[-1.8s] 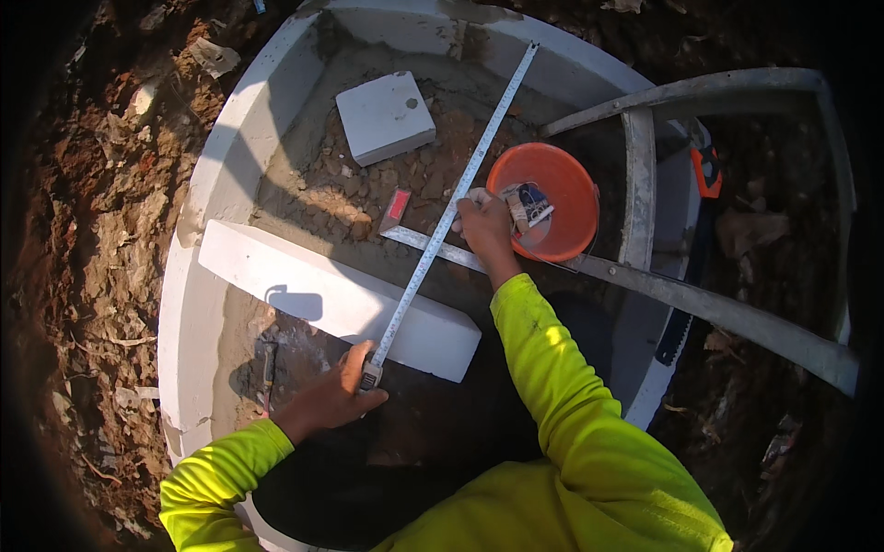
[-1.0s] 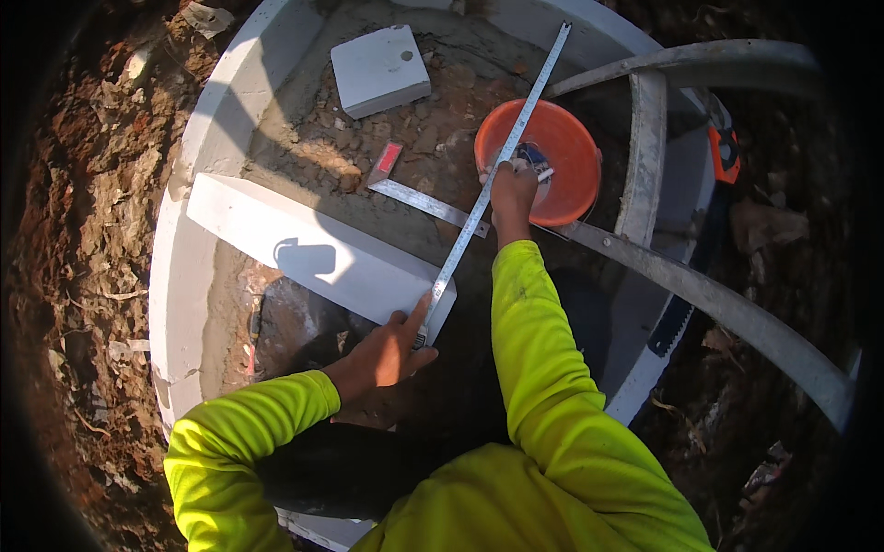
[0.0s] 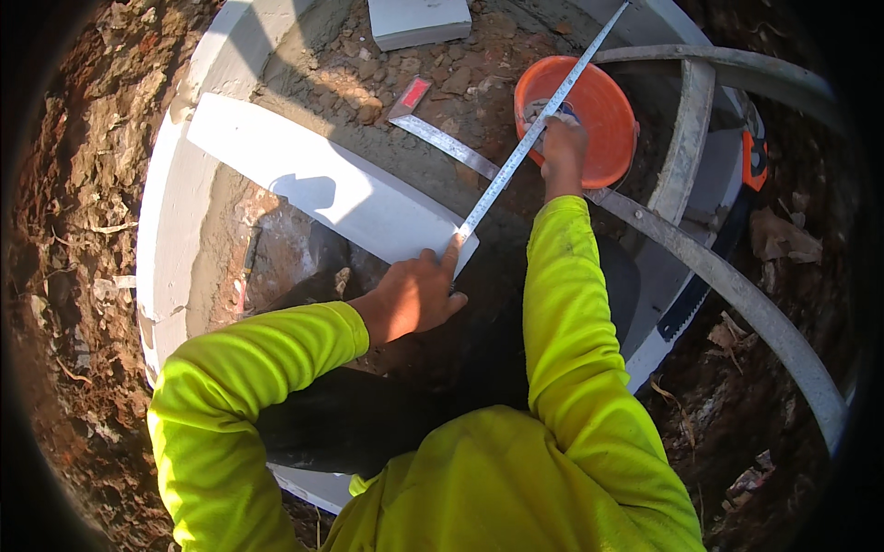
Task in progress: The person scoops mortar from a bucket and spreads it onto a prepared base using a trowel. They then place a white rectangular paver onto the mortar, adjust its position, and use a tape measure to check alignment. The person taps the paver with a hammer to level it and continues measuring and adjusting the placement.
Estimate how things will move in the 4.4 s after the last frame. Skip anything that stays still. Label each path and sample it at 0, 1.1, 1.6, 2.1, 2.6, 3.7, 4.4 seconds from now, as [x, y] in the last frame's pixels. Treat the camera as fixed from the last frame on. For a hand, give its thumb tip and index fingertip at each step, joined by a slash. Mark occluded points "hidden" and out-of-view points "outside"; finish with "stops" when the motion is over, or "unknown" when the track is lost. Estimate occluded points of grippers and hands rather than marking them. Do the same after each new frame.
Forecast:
tape measure: [447, 279] [433, 271] [348, 185] [335, 268] [329, 282] [246, 165] [261, 211]
bright orange bucket: [576, 121] [576, 121] [576, 121] [578, 124] [558, 38] [538, 29] [538, 29]
left hand: [457, 299]/[449, 238] [442, 290]/[426, 220] [361, 215]/[342, 176] [356, 298]/[345, 251] [350, 306]/[339, 266] [263, 175]/[239, 131] [276, 215]/[280, 195]
right hand: [547, 117]/[540, 113] [543, 113]/[536, 101] [381, 156]/[381, 137] [570, 172]/[550, 182] [563, 75]/[559, 81] [477, 261]/[465, 277] [371, 273]/[403, 258]

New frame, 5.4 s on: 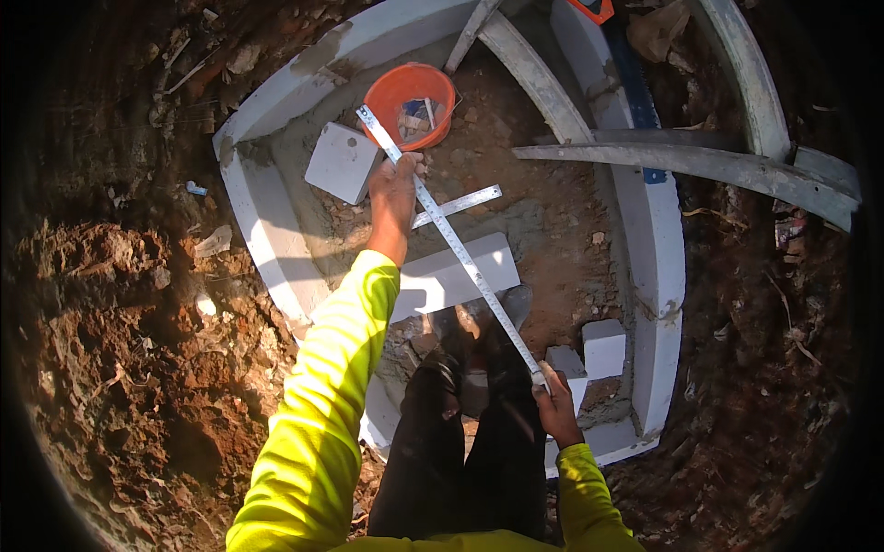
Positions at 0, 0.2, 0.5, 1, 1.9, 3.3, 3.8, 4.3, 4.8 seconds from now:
tape measure: [541, 382] [539, 370] [523, 345] [504, 312] [507, 308] [507, 308] [507, 310] [542, 398] [561, 460]
left hand: [412, 154]/[420, 165] [445, 164]/[459, 176] [451, 144]/[461, 150] [455, 157]/[460, 164] [457, 236]/[452, 219] [462, 306]/[469, 262] [459, 305]/[468, 262] [463, 296]/[463, 261] [380, 397]/[419, 375]
right hand: [537, 387]/[540, 366] [533, 377]/[537, 360] [518, 354]/[518, 349] [502, 317]/[504, 308] [502, 309]/[509, 297] [503, 309]/[508, 297] [503, 311]/[508, 300] [538, 400]/[546, 383] [544, 479]/[566, 448]

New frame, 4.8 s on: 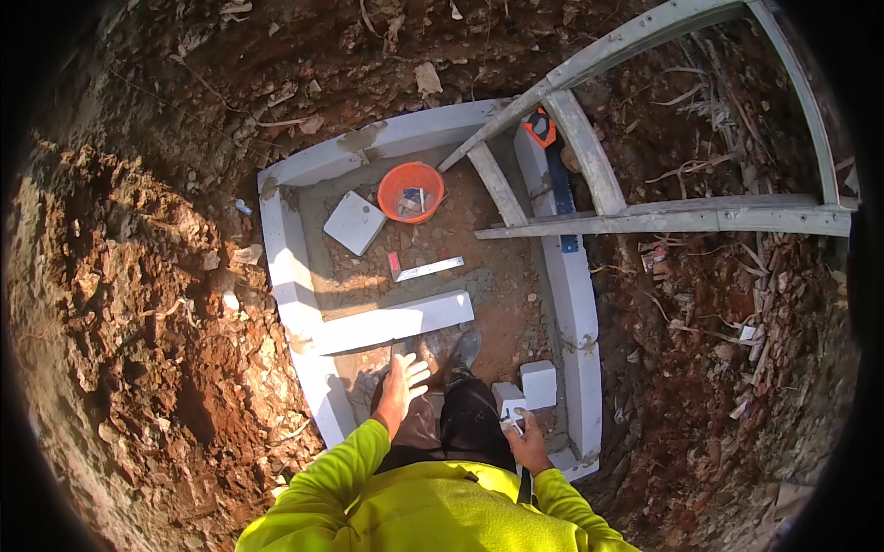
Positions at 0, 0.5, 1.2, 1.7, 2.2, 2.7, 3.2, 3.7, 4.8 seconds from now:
tape measure: [514, 418] [597, 415] hidden hidden hidden hidden hidden hidden hidden
metal try square with red handle: [418, 270] [418, 270] [418, 270] [418, 270] [418, 270] [418, 270] [418, 270] [426, 272] [410, 348]
left hand: [397, 353]/[415, 356] [454, 409]/[463, 411] [328, 366]/[330, 374] [415, 429]/[413, 427] [394, 416]/[393, 407] [379, 492]/[385, 488] [480, 463]/[478, 458] [514, 415]/[488, 424] [386, 345]/[386, 344]
right hand: [503, 430]/[517, 412] [600, 422]/[611, 391] unknown

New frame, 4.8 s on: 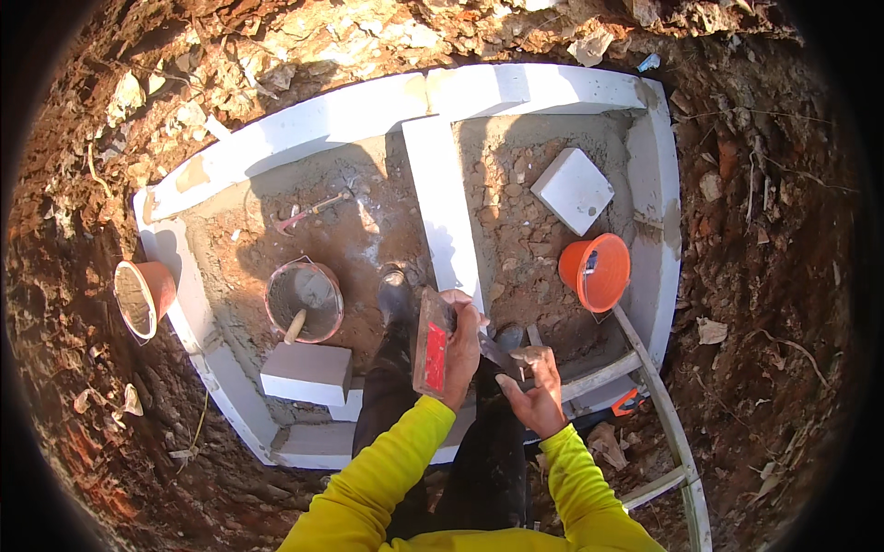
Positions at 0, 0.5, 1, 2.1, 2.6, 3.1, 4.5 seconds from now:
metal try square with red handle: [463, 338] [494, 322] [527, 124] [493, 117] [527, 140] [506, 209] [475, 155]
left hand: [473, 303]/[472, 300] [520, 293]/[503, 247] [453, 242]/[412, 213] [453, 227]/[413, 194] [447, 221]/[414, 191] [489, 188]/[503, 194] [444, 266]/[421, 248]
right hand: [505, 376]/[512, 360] [495, 343]/[473, 324] [492, 147]/[489, 141] [466, 145]/[463, 137] [488, 160]/[487, 156] [507, 191]/[506, 183] [484, 197]/[481, 192]

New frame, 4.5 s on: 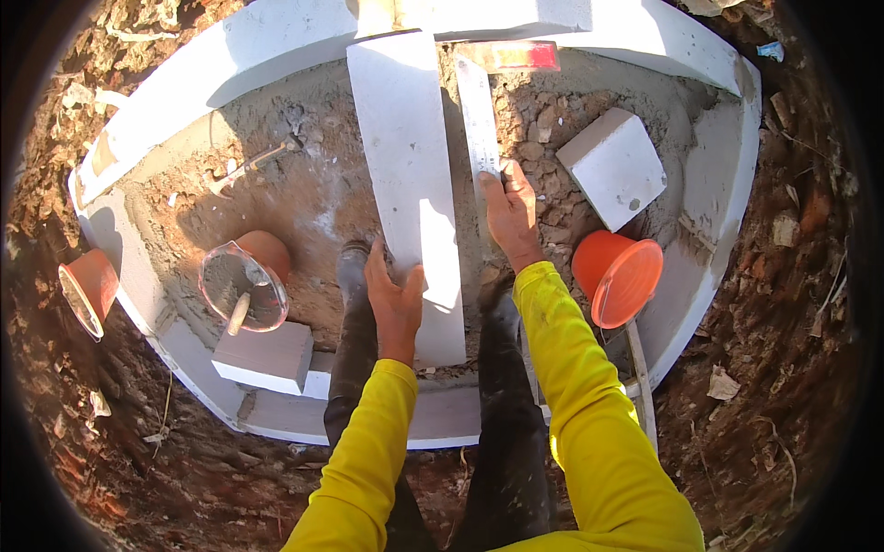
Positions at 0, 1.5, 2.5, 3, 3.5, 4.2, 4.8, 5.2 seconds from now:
long white paver block: [412, 196] [427, 191] [424, 189] [422, 192] [420, 214] stops
metal try square with red handle: [477, 97] [466, 110] [464, 104] [466, 104] [541, 175] [627, 200] outside outside
left hand: [412, 268]/[380, 239] [415, 346]/[434, 333] [409, 343]/[431, 333] [405, 341]/[432, 331] [396, 368]/[411, 371] [352, 396]/[334, 374] outside outside
right hand: [482, 171]/[479, 162] [461, 132]/[467, 145] [458, 122]/[465, 134] [457, 124]/[466, 128] [536, 200]/[529, 204] [592, 242]/[604, 240] outside outside

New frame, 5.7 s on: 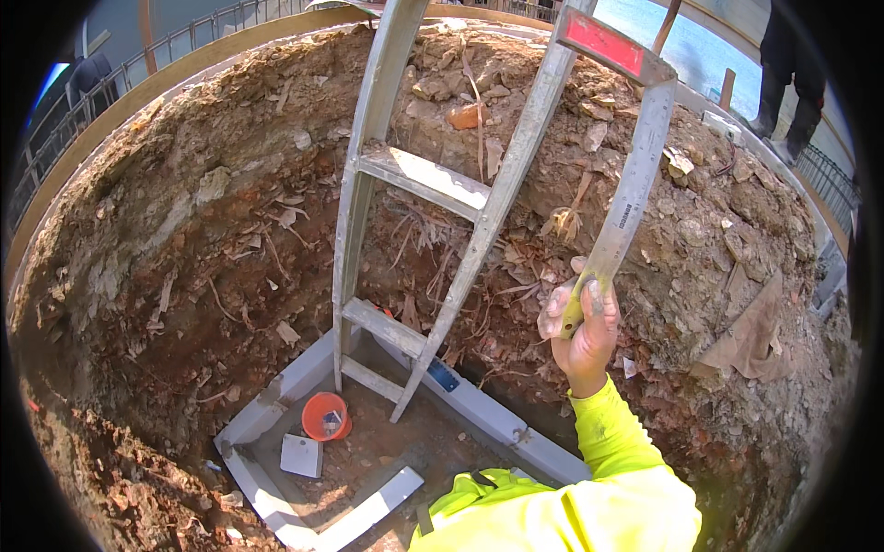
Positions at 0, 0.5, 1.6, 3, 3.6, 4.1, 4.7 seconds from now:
metal try square with red handle: [641, 159] [726, 191] hidden hidden hidden hidden hidden
mortar-coated mixing bucket: outside outside outside outside [453, 551] outside outside
wooden-handled trowel: outside outside outside outside outside outside [351, 474]
left hand: [361, 537]/[360, 536] outside outside [508, 551]/outside outside/[487, 551] outside outside
right hand: [594, 285]/[574, 259] [716, 223]/[701, 194] [334, 412]/[336, 411] [479, 431]/[479, 428] [440, 493]/[437, 487] outside/[461, 550] [394, 485]/[382, 474]

